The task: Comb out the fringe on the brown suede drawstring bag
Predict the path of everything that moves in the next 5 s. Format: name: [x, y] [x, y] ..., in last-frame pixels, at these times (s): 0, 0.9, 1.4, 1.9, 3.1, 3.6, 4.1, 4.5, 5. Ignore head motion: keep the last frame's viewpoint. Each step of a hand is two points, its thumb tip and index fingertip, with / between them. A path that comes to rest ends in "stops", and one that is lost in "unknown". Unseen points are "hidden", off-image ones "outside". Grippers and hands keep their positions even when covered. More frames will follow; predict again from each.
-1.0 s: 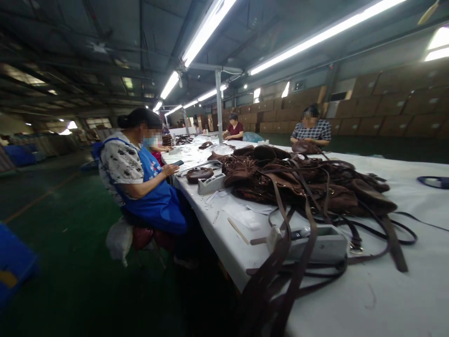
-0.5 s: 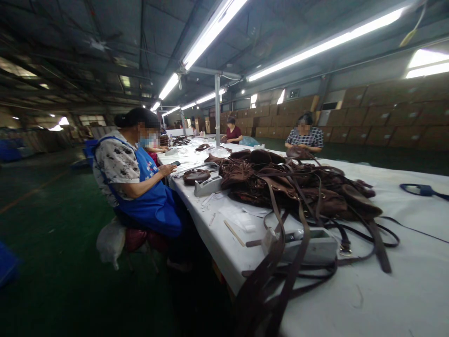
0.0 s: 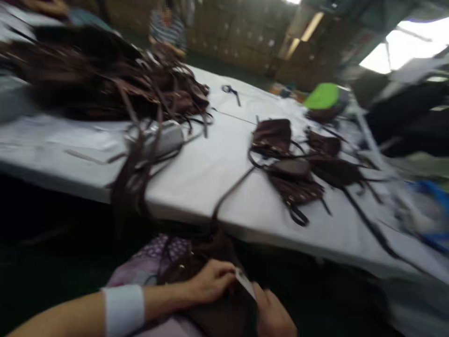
brown suede fringed drawstring bag: [209, 286] [213, 295] [205, 283] [212, 283] [215, 285] [232, 292] [228, 293] [236, 294] [236, 285]
small white comb: [245, 282] [241, 308] [296, 324] outside [235, 304] [276, 318] [270, 324] [222, 308] outside
left hand: [243, 279]/[242, 290] [236, 296]/[246, 284] outside outside [228, 267]/[217, 267] [230, 261]/[233, 274] [221, 263]/[225, 267] [229, 267]/[229, 272] [227, 262]/[228, 267]
right hand: [261, 301]/[248, 286] outside/[251, 318] outside outside [249, 333]/[239, 307] outside/[275, 310] outside/[280, 336] outside/[236, 307] outside

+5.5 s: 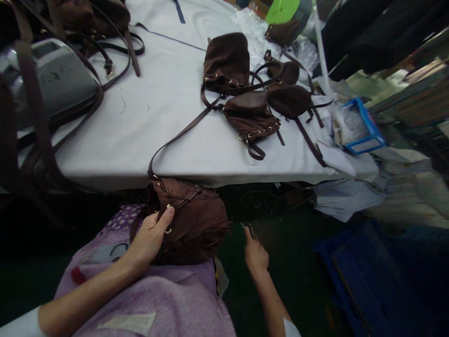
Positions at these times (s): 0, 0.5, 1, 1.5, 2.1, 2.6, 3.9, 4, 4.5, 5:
brown suede fringed drawstring bag: [187, 223] [184, 224] [203, 228] [187, 227] [195, 219] [200, 226] [194, 225] [198, 225] [205, 223] [203, 238]
small white comb: [246, 229] [217, 225] [245, 207] [226, 205] [255, 202] [179, 221] [213, 213] [223, 208] [192, 230] [292, 220]
left hand: [175, 208]/[182, 211] [177, 210]/[184, 213] [192, 239]/[202, 239] [175, 198]/[183, 204] [183, 224]/[181, 210] [179, 238]/[181, 228] [177, 239]/[179, 231] [177, 240]/[180, 235] [194, 239]/[197, 229] [184, 238]/[186, 221]
right hand: [255, 248]/[248, 229] [228, 245]/[219, 221] [248, 216]/[242, 210] [219, 213]/[222, 199] [248, 213]/[249, 202] [203, 238]/[185, 217] [231, 227]/[215, 209] [244, 222]/[229, 204] [215, 248]/[204, 224] [288, 228]/[292, 215]

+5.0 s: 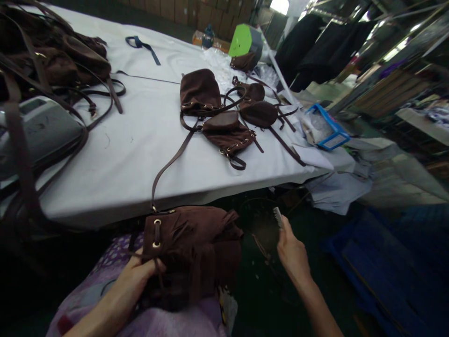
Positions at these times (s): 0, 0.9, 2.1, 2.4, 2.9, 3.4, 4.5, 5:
brown suede fringed drawstring bag: [192, 253] [190, 252] [208, 277] [186, 237] [185, 255] [189, 252] [175, 249] [173, 248]
small white comb: [279, 219] [220, 214] [257, 190] [250, 220] [206, 236] [226, 214] [266, 209] [201, 236]
left hand: [172, 257]/[174, 239] [185, 260]/[187, 238] [173, 294]/[184, 272] [172, 239]/[175, 227] [180, 274]/[179, 242] [174, 266]/[177, 232] [146, 245]/[148, 227] [161, 249]/[162, 239]
right hand: [277, 227]/[278, 213] [228, 233]/[216, 209] [265, 207]/[260, 189] [256, 236]/[255, 211] [223, 246]/[207, 229] [235, 220]/[229, 210] [273, 221]/[269, 205] [213, 263]/[209, 232]

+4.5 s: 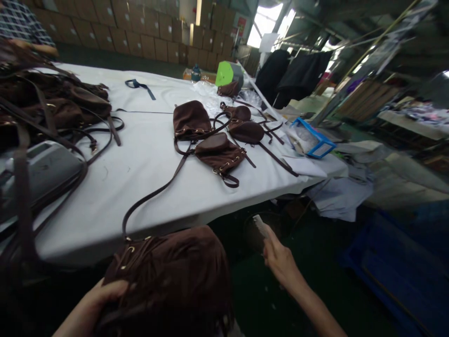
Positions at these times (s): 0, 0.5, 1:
brown suede fringed drawstring bag: [168, 283] [166, 281] [167, 293]
small white comb: [261, 227] [194, 264] [245, 223]
left hand: [137, 281]/[140, 259] [153, 283]/[154, 272] [150, 308]/[152, 266]
right hand: [270, 240]/[264, 223] [209, 295]/[201, 260] [248, 233]/[242, 217]

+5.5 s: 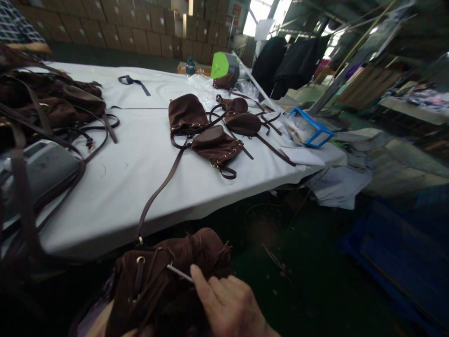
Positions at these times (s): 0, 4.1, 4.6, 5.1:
small white comb: [182, 273] [208, 234] [209, 229] [194, 244]
right hand: [205, 294]/[191, 268] [208, 244]/[202, 238] [208, 246]/[206, 228] [201, 250]/[206, 255]

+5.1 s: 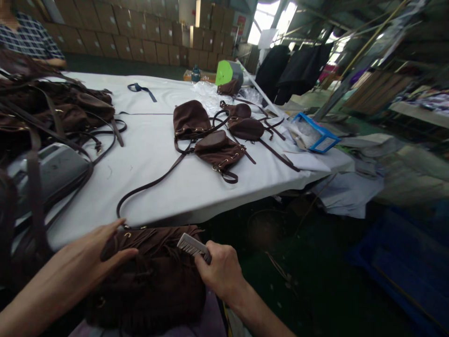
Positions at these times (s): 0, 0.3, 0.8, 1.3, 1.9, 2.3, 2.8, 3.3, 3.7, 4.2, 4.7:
brown suede fringed drawstring bag: [149, 279] [155, 269] [156, 275] [150, 298] [147, 296] [163, 274] [167, 268] [158, 275] [154, 288] [173, 273] [170, 275]
small white comb: [194, 247] [196, 258] [222, 233] [211, 250] [191, 280] [199, 261] [215, 258] [222, 243] [185, 287] [254, 235] [203, 260]
left hand: [134, 248]/[131, 224] [201, 273]/[211, 242] [196, 254]/[200, 258] [213, 251]/[214, 248] [189, 233]/[200, 229] [197, 296]/[195, 244] [218, 278]/[219, 285] [214, 265]/[212, 264] [201, 239]/[205, 253] [198, 277]/[206, 263] [147, 233]/[158, 235]
right hand: [200, 254]/[206, 260] [200, 266]/[204, 275] [228, 237]/[225, 227] unknown

